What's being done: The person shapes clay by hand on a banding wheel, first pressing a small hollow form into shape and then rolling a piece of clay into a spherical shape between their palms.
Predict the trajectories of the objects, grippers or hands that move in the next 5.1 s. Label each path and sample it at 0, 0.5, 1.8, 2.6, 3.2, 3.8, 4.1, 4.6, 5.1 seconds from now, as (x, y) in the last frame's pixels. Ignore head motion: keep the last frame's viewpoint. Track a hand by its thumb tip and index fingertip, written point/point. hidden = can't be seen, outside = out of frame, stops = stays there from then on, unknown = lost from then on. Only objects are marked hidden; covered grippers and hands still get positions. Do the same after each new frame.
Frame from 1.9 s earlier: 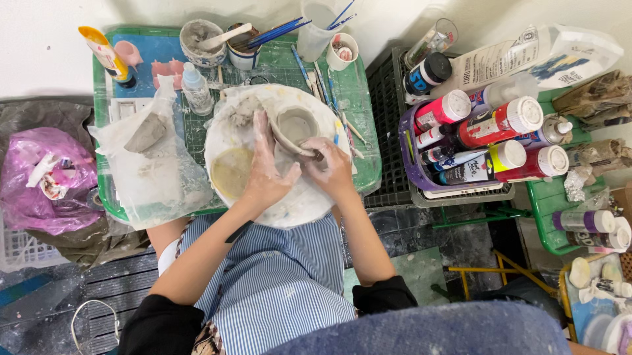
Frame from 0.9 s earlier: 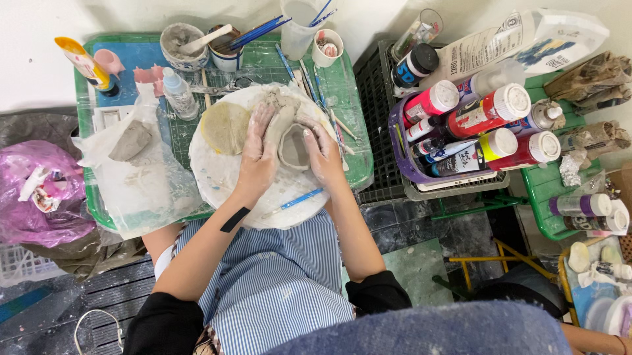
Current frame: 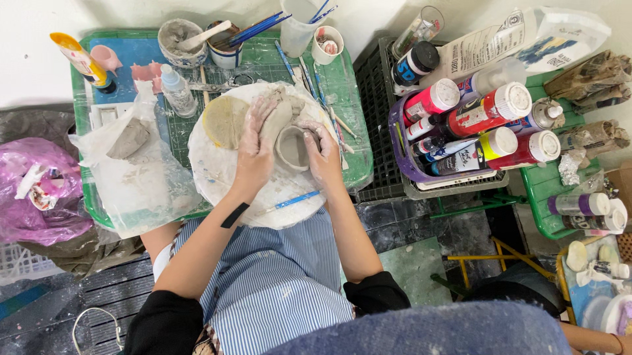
small hollow clay pot: (294, 147) (295, 147) (240, 137) stops
flat clay strip: (276, 121) (282, 116) (138, 187) (151, 193) (205, 188) (198, 186) (204, 186) (222, 190) (203, 179)
small clear spray bottle: (178, 92) (178, 92) (178, 92) (224, 82) hidden hidden hidden (350, 143) (329, 201)
left hand: (273, 130)/(259, 98) (274, 130)/(265, 95) (83, 200)/(104, 152) (101, 210)/(115, 160) (168, 188)/(183, 153) (160, 189)/(174, 153) (170, 187)/(183, 153) (187, 186)/(205, 156) (167, 182)/(179, 149)
right hand: (307, 134)/(302, 125) (307, 134)/(302, 126) (268, 203)/(268, 191) (224, 88)/(246, 54) (301, 173)/(297, 158) (301, 177)/(287, 159) (273, 173)/(249, 161) (336, 148)/(357, 120) (318, 198)/(318, 158)

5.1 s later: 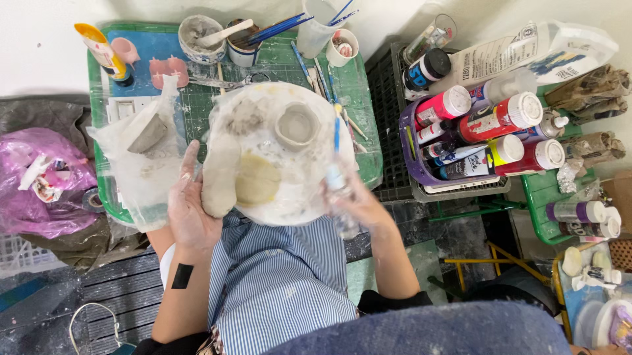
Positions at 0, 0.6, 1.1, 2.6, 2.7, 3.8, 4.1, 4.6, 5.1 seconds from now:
small hollow clay pot: (296, 126) (296, 126) (296, 126) (324, 162) (324, 162) (320, 165) (319, 168) (318, 167) (312, 166)
flat clay strip: (219, 174) (223, 178) (252, 153) (317, 142) (317, 141) (318, 144) (309, 145) stops
small clear spray bottle: (341, 199) (324, 61) (309, 71) stops
left hand: (186, 175)/(196, 143) (195, 178)/(200, 145) (236, 143)/(245, 114) (314, 118)/(324, 108) (314, 120)/(324, 108) (309, 129)/(315, 119) (293, 159)/(294, 134) (294, 159)/(287, 130) (292, 159)/(287, 132)
right hand: (330, 196)/(330, 157) (315, 65)/(334, 38) (341, 83)/(357, 56) (329, 154)/(339, 140) (328, 154)/(338, 140) (320, 160)/(336, 139) (318, 161)/(337, 140) (315, 162)/(335, 138) (315, 160)/(332, 142)

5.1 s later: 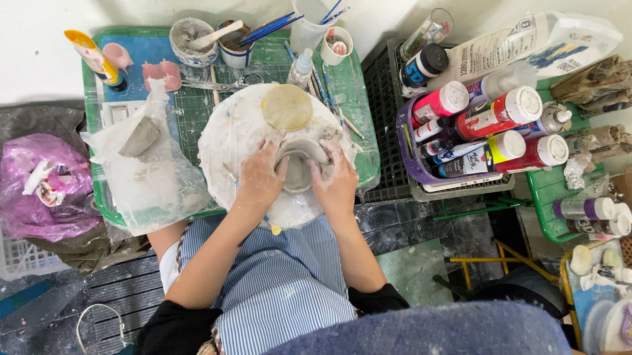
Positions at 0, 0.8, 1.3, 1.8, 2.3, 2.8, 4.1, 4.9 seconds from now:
left hand: (287, 159)/(281, 132) (290, 160)/(277, 124) (288, 158)/(281, 130) (287, 147)/(282, 137) (287, 155)/(280, 144) (286, 159)/(282, 140) (283, 158)/(272, 136) (282, 160)/(275, 148)
right hand: (310, 160)/(326, 142) (303, 158)/(320, 130) (303, 156)/(312, 128) (310, 149)/(308, 131) (307, 152)/(307, 135) (301, 155)/(307, 138) (294, 157)/(298, 126) (295, 153)/(301, 139)

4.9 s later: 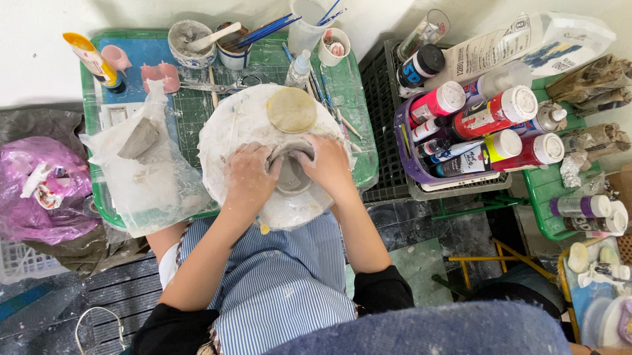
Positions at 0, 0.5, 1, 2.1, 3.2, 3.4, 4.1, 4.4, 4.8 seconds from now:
left hand: (281, 160)/(273, 148) (284, 157)/(274, 138) (284, 154)/(276, 138) (317, 188)/(307, 168) (297, 189)/(293, 182) (294, 190)/(289, 182) (297, 190)/(290, 182) stops
right hand: (294, 153)/(299, 139) (311, 163)/(320, 149) (328, 164)/(328, 150) (325, 176)/(326, 162) (316, 180)/(300, 170) (313, 178)/(305, 169) (313, 180)/(297, 169) stops

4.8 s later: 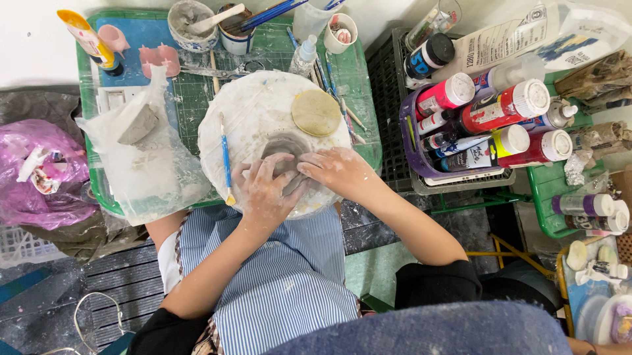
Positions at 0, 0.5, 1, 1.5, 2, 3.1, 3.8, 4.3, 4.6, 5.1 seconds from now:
small hollow clay pot: (284, 158) (278, 158) (278, 158) (276, 154) (278, 154) (259, 141) (264, 126) (267, 124) (276, 121) (278, 120)
left hand: (304, 185)/(293, 174) (292, 183)/(279, 179) (293, 190)/(284, 179) (288, 184)/(278, 177) (290, 181)/(273, 172) (263, 175)/(254, 158) (247, 165)/(250, 131) (248, 145)/(254, 128) (229, 139)/(213, 85) (273, 156)/(243, 120)
right hand: (315, 175)/(300, 163) (304, 180)/(299, 167) (304, 181)/(299, 174) (307, 181)/(301, 166) (300, 176)/(286, 138) (284, 173)/(277, 158) (289, 160)/(275, 128) (284, 154)/(281, 137) (310, 150)/(306, 109) (303, 150)/(295, 135)

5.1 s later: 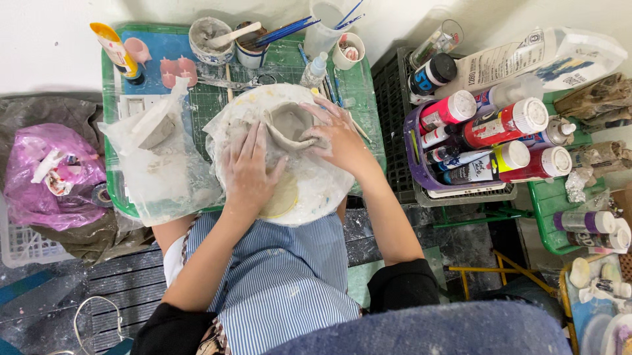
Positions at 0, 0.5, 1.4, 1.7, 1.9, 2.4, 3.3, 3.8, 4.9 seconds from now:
small hollow clay pot: (291, 126) (303, 130) (307, 130) (310, 129) (311, 130) (316, 133) stops
blue-handled clay tool: (342, 175) (342, 175) (342, 175) (342, 175) (342, 175) (342, 175) (275, 136) (247, 119) (266, 109)
rough lump of clay scraps: (240, 133) (240, 133) (240, 133) (240, 133) (240, 133) (288, 105) (215, 174) (199, 175) (258, 149)
left hand: (285, 161)/(259, 125) (301, 163)/(268, 107) (316, 160)/(276, 102) (324, 155)/(278, 96) (329, 150)/(279, 96) (281, 123)/(280, 86) (216, 182)/(210, 170) (209, 181)/(197, 170) (263, 146)/(256, 125)
right hand: (314, 156)/(307, 141) (323, 158)/(321, 117) (318, 154)/(326, 107) (331, 149)/(326, 110) (325, 161)/(333, 112) (337, 164)/(348, 130) (317, 153)/(307, 138) (254, 130)/(246, 104) (340, 177)/(336, 173)

